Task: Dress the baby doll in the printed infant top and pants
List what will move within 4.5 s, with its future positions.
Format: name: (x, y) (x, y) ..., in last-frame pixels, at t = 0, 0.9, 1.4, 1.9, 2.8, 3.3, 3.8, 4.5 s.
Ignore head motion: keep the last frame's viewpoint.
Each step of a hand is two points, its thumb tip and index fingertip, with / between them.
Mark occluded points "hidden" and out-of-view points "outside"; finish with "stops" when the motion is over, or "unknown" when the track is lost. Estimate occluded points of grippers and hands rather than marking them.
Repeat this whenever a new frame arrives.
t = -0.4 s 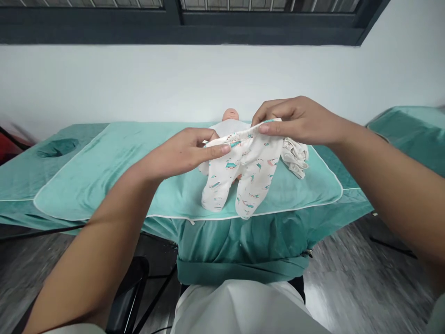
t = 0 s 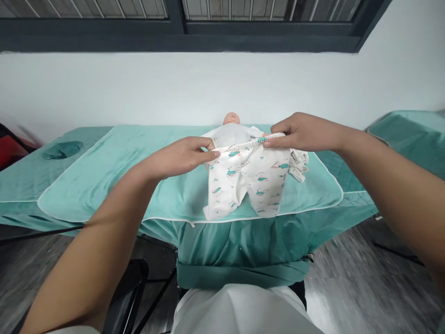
white baby pants with teal print: (247, 173) (246, 165) (231, 166) (208, 169) (213, 202) (213, 202) (213, 202) (220, 171)
white baby top with teal print: hidden hidden hidden (253, 141) (253, 141) (253, 141) (253, 141) (231, 140)
baby doll with white cloth body: (232, 137) (232, 137) (232, 137) (232, 137) (231, 139) (172, 118) (158, 123) (168, 132)
left hand: (220, 152)/(214, 160) (211, 125)/(206, 134) (231, 108)/(226, 105) (206, 149)/(200, 144) unknown
right hand: (264, 148)/(288, 146) (265, 145)/(285, 146) (216, 133)/(232, 134) (210, 155)/(218, 164) (229, 120)/(235, 120) (181, 112)/(182, 113) unknown

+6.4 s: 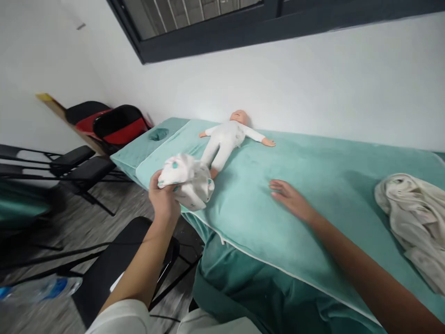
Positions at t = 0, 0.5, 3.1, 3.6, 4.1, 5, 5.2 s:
white baby pants with teal print: (182, 174) (120, 232) hidden (143, 252) stops
white baby top with teal print: (197, 190) (137, 246) hidden (148, 256) stops
cream printed long-sleeved infant top: (416, 227) (416, 227) (416, 227) (416, 227) outside (330, 211) (328, 213)
cream printed infant pants: (421, 209) (421, 209) (421, 209) (421, 209) outside (326, 183) (324, 185)
left hand: (176, 183)/(166, 173) (126, 235)/(114, 234) unknown
right hand: (272, 191)/(270, 182) (290, 193)/(286, 190) (286, 198)/(281, 200) (304, 201)/(296, 197) (407, 217)/(418, 209) (318, 188)/(331, 170) (315, 187)/(318, 174)

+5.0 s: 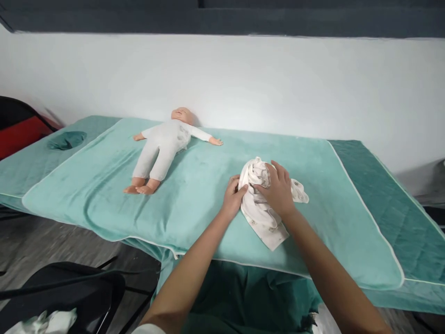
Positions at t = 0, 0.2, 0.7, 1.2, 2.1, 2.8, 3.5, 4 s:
cream printed long-sleeved infant top: (263, 206) (262, 208) (255, 197) (263, 193) (264, 200) (260, 192) (249, 202) (244, 199)
cream printed infant pants: (263, 178) (262, 180) (295, 161) (260, 202) (346, 203) (351, 206) stops
left hand: (248, 185)/(249, 184) (244, 185)/(244, 183) (238, 181)/(238, 180) (249, 189)/(242, 188) (248, 187)/(248, 178) (236, 156)/(246, 150) (212, 162)/(207, 159) (230, 179)/(229, 172)
right hand: (258, 183)/(265, 166) (256, 182)/(258, 170) (291, 162)/(280, 159) (258, 204)/(260, 192) (332, 192)/(352, 173) (289, 162)/(283, 158) (302, 172)/(292, 169) (253, 180)/(259, 175)

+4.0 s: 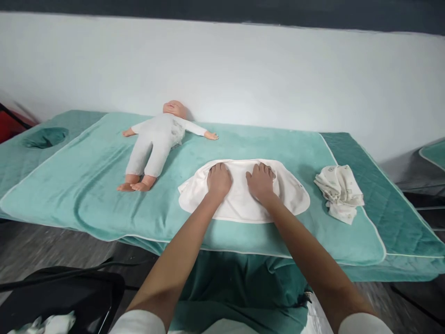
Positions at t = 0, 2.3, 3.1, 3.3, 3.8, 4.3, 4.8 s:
cream printed long-sleeved infant top: (242, 191) (243, 165) (243, 164) (243, 162) (238, 164) stops
right hand: (250, 172)/(255, 167) (231, 172)/(236, 161) (217, 181)/(219, 169) (249, 169)/(243, 168) (282, 164)/(288, 168) (290, 154)/(293, 159) (306, 153)/(312, 153)

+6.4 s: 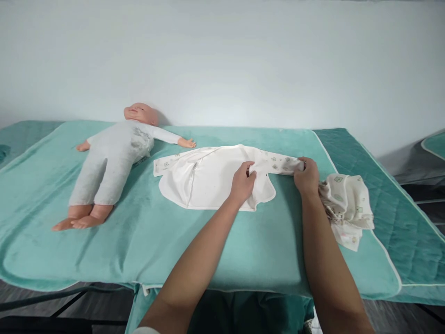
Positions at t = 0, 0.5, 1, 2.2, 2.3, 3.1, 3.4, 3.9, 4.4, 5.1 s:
baby doll with white cloth body: (118, 146) (118, 146) (118, 146) (118, 146) (118, 146) (118, 146) (118, 146) (132, 146) (233, 163) (232, 171)
left hand: (254, 173)/(256, 164) (263, 179)/(263, 174) (265, 195)/(267, 197) (209, 167)/(210, 157) (207, 165)/(208, 155) (128, 211)/(136, 191) (88, 163)/(92, 159) (98, 142)/(125, 148) unknown
right hand: (299, 170)/(298, 159) (258, 155)/(262, 151) (257, 151)/(260, 149) (244, 168)/(247, 156) (246, 168)/(249, 156) (198, 204)/(206, 182) (147, 132)/(163, 122) (133, 114)/(162, 112) (226, 129)/(249, 119) (185, 163)/(187, 156)

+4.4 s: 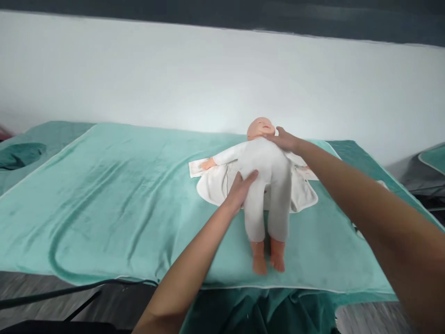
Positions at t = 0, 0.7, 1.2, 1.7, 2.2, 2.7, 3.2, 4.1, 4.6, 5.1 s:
cream printed long-sleeved infant top: (250, 184) (252, 187) (248, 187) (248, 187) (248, 184) (248, 183) (261, 179) (270, 179) (261, 179) (259, 179)
right hand: (261, 137)/(277, 129) (220, 166)/(221, 160) (224, 159)/(227, 155) (226, 160)/(234, 161) (229, 159)/(233, 159) (247, 154)/(246, 150) (284, 161)/(284, 155) (281, 164)/(277, 158) (301, 164)/(301, 157) (306, 167)/(309, 160)

